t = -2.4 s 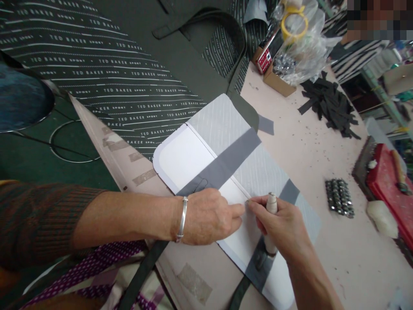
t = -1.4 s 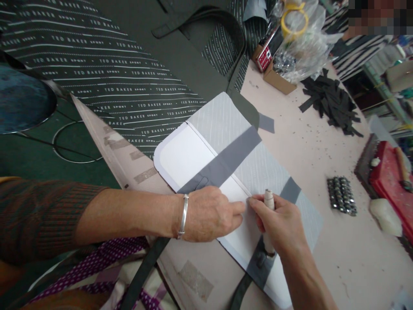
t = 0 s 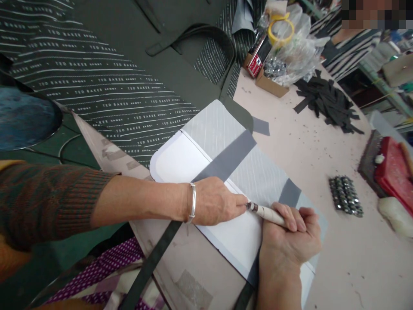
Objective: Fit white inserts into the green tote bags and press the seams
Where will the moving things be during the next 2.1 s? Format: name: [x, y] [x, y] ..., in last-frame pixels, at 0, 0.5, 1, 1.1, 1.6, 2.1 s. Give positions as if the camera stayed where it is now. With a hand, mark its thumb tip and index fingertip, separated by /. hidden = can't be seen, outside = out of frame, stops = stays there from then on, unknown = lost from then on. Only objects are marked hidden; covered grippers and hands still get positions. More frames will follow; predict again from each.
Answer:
white-handled pressing tool: [277, 218] [295, 224] [297, 227] [295, 224] [269, 192] [259, 194]
left hand: [233, 208]/[239, 209] [233, 207]/[239, 209] [232, 208]/[236, 209] [231, 208]/[234, 210] [227, 205]/[228, 208] [223, 206]/[220, 211]
right hand: [310, 211]/[310, 217] [323, 211]/[320, 215] [322, 213]/[313, 215] [311, 208]/[298, 211] [260, 161]/[251, 170] [245, 170]/[239, 178]

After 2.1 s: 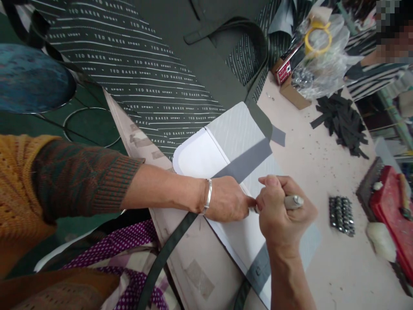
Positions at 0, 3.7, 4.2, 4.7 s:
white-handled pressing tool: [281, 204] hidden hidden [310, 308]
green tote panel with white backing: [245, 191] hidden hidden outside
green tote panel with white backing: [181, 73] [206, 132] [210, 133] [224, 252]
left hand: [235, 207]/[230, 211] [222, 88]/[230, 76] [239, 84]/[236, 77] [283, 232]/[277, 221]

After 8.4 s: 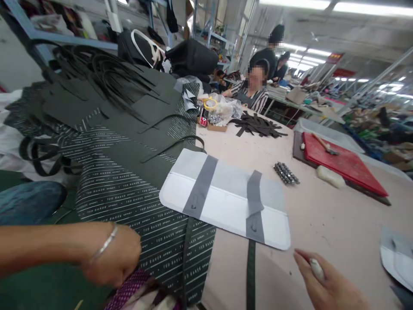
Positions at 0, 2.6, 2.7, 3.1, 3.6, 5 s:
white-handled pressing tool: [318, 272] [229, 145] [235, 156] [253, 210] [243, 203] [250, 198]
small metal washer: hidden hidden hidden [234, 200] [227, 195] [228, 195]
right hand: [300, 268]/[293, 258] [217, 142]/[219, 145] [221, 151]/[223, 155] [237, 197]/[238, 206] [230, 192]/[231, 201] [265, 182]/[263, 184]

